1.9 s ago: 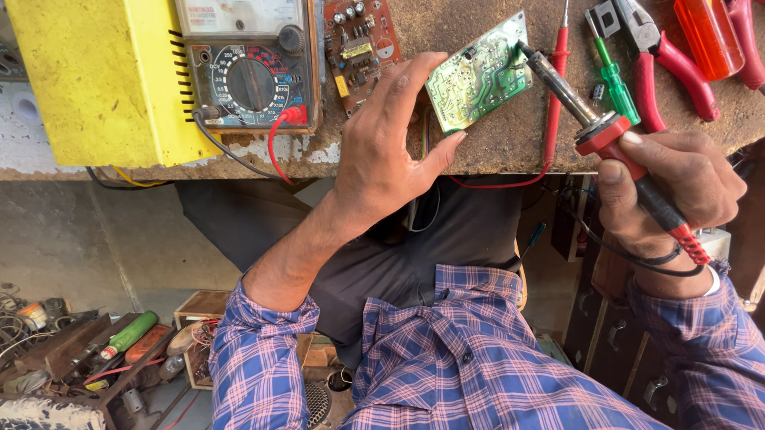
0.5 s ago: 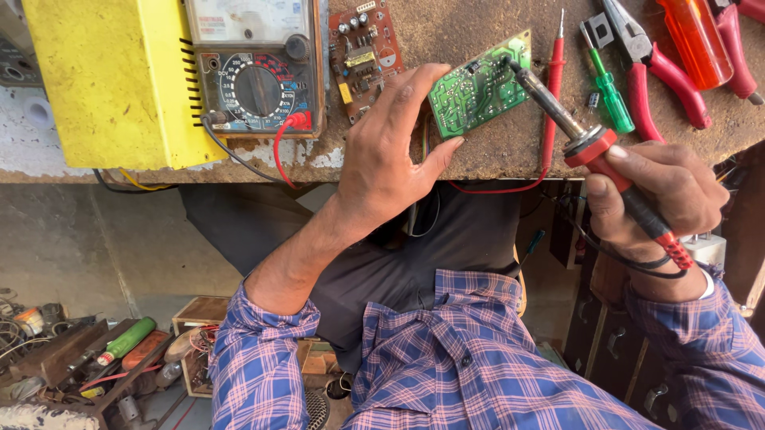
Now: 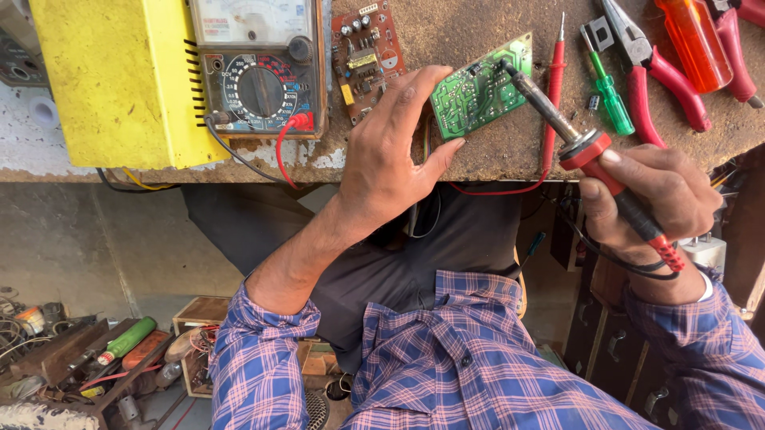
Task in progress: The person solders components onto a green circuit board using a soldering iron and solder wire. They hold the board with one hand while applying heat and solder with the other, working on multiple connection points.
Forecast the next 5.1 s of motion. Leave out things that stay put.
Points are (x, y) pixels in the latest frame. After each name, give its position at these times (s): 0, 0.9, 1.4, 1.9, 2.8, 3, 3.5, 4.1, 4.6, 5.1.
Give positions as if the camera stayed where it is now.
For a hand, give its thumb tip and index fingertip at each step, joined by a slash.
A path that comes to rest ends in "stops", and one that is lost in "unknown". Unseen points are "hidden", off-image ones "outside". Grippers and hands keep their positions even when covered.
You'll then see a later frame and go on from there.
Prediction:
red and black soldering iron: (586, 150) (599, 142) (592, 146) (598, 143) (594, 142) (597, 140) (584, 146) (576, 149) (586, 145) (572, 153)
right hand: (582, 175)/(613, 157) (594, 169)/(623, 155) (589, 168)/(622, 156) (591, 166)/(623, 154) (587, 168)/(612, 156) (594, 163)/(621, 152) (585, 173)/(610, 156) (574, 169)/(598, 154) (590, 170)/(614, 152) (572, 176)/(598, 160)

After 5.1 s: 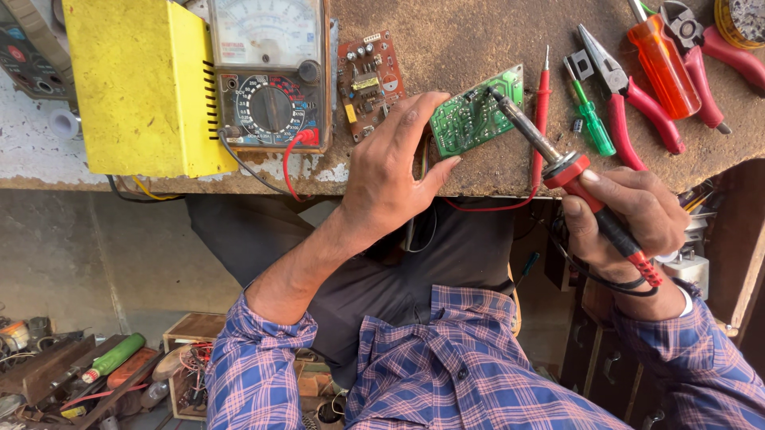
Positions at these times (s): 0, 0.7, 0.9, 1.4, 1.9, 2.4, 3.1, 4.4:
green circuit board: (477, 112) (477, 113) (478, 112) (476, 114) (487, 114) (488, 117) (469, 105) (464, 120)
red and black soldering iron: (567, 171) (566, 171) (568, 170) (598, 165) outside outside (746, 133) (561, 181)
left hand: (455, 161)/(440, 95) (456, 161)/(442, 94) (457, 163)/(441, 94) (453, 163)/(437, 96) (462, 158)/(453, 92) (464, 161)/(454, 98) (455, 158)/(425, 77) (449, 157)/(443, 100)
right hand: (567, 192)/(591, 178) (567, 194)/(592, 180) (568, 192)/(592, 180) (606, 184)/(630, 173) outside outside (731, 164)/(714, 133) (554, 208)/(578, 193)

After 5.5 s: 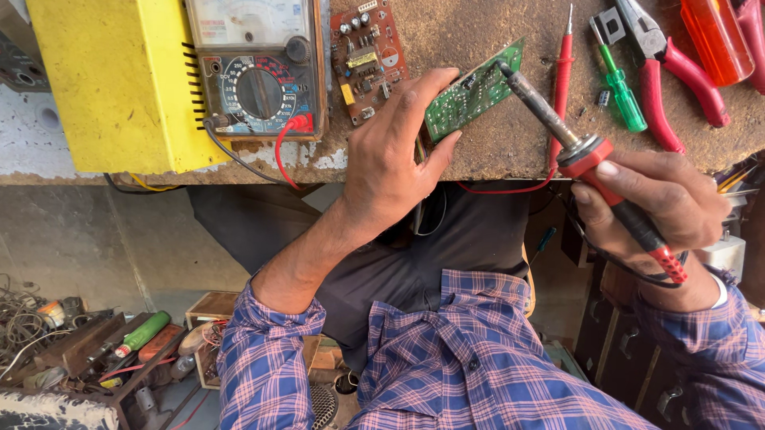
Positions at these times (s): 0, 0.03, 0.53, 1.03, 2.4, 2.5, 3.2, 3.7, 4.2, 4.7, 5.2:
green circuit board: (473, 92) (473, 92) (478, 92) (471, 111) (490, 107) (489, 109) (486, 115) (489, 102) (459, 98) (452, 99) (448, 98)
red and black soldering iron: (585, 158) (586, 157) hidden hidden outside stops
small green screwdriver: (618, 87) (618, 87) (618, 87) (618, 87) (618, 87) (618, 87) (696, 65) (559, 158) (523, 157) (531, 157) (512, 152)
left hand: (458, 134)/(448, 73) (457, 134)/(448, 73) (433, 116)/(457, 90) (429, 129)/(455, 115) (453, 119)/(472, 104) (454, 117)/(471, 104) (458, 138)/(474, 123) (483, 168)/(472, 122) (482, 160)/(451, 144) (478, 158)/(447, 143) (473, 157)/(445, 142)
right hand: (574, 187)/(605, 169) (575, 187)/(605, 170) (657, 171)/(689, 161) (730, 119)/(756, 110) outside outside (705, 86)/(719, 41) (541, 156)/(548, 139) (526, 168)/(528, 159) (506, 159)/(517, 133) (490, 140)/(501, 127)

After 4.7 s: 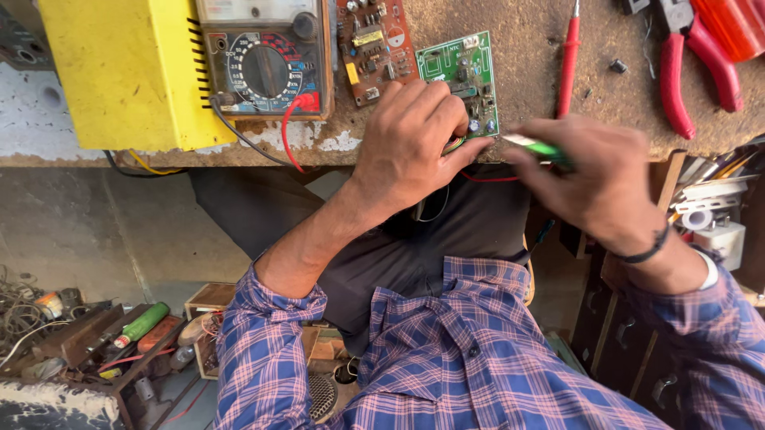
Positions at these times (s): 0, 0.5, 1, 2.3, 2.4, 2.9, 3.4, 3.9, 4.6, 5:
green circuit board: (459, 87) (456, 86) (455, 82) (453, 80) (452, 84) (472, 84) (491, 38) (450, 55) stops
small green screwdriver: (538, 148) (518, 143) (510, 148) (519, 147) (576, 127) outside stops
left hand: (484, 148)/(454, 132) (479, 147)/(452, 131) (479, 149)/(452, 130) (454, 149)/(452, 134) (448, 146)/(449, 131) (493, 140)/(495, 113) (475, 91)/(469, 73) (425, 96)/(421, 79) (435, 107)/(426, 85) (438, 107)/(429, 86)
right hand: (513, 149)/(525, 122) (496, 130)/(508, 117) (490, 135)/(493, 115) (498, 132)/(498, 117) (543, 102)/(562, 86) outside outside outside outside outside

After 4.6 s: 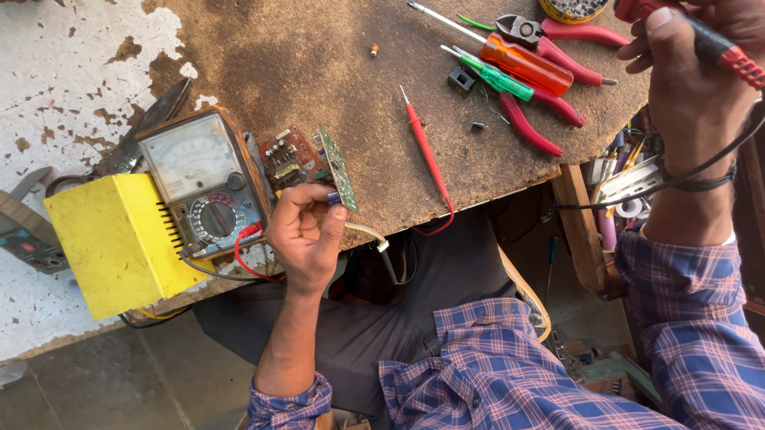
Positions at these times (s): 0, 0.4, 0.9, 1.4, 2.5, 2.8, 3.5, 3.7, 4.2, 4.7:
green circuit board: (336, 170) (335, 170) (316, 168) (317, 170) (323, 175) (324, 177) (325, 179) (326, 181) (336, 188) (331, 185)
red and black soldering iron: (639, 7) (629, 8) (473, 170) (445, 192) (434, 200) (436, 187) (448, 180) (443, 185) (438, 198) (434, 201)
left hand: (340, 208)/(327, 194) (340, 208)/(329, 195) (314, 209)/(310, 191) (317, 212)/(310, 192) (321, 207)/(315, 197) (323, 205)/(314, 198) (324, 208)/(318, 198) (323, 210)/(319, 199) (317, 215)/(322, 198) (318, 216)/(316, 198)
right hand: (671, 10)/(651, 6) (654, 9)/(636, 7) (506, 174)/(497, 164) (475, 199)/(470, 190) (460, 215)/(452, 189) (464, 192)/(456, 181) (479, 180)/(471, 170) (472, 190)/(465, 179) (465, 212)/(459, 192) (460, 217)/(452, 193)

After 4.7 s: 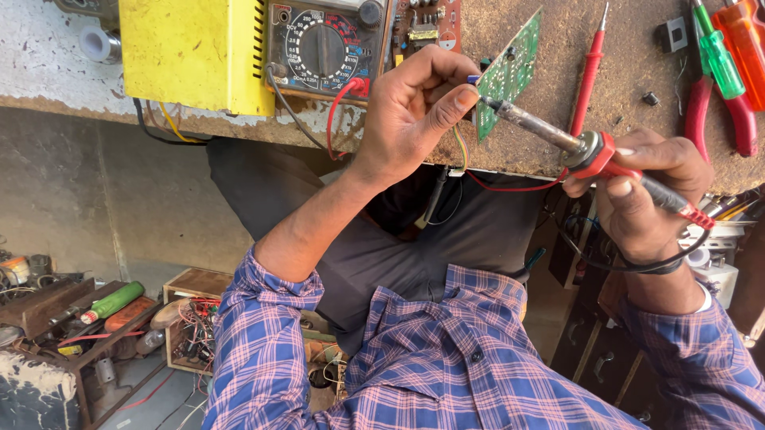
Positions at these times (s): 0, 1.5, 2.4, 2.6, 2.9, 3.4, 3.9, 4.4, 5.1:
red and black soldering iron: (593, 156) (593, 152) (603, 148) (601, 150) (600, 148) (601, 144) stops
right hand: (621, 187)/(620, 158) (625, 182)/(620, 160) (645, 168)/(633, 155) (641, 170)/(634, 152) (640, 167)/(629, 154) (641, 164)/(631, 149) (632, 168)/(626, 152) (633, 163)/(625, 148) (637, 161)/(628, 146)

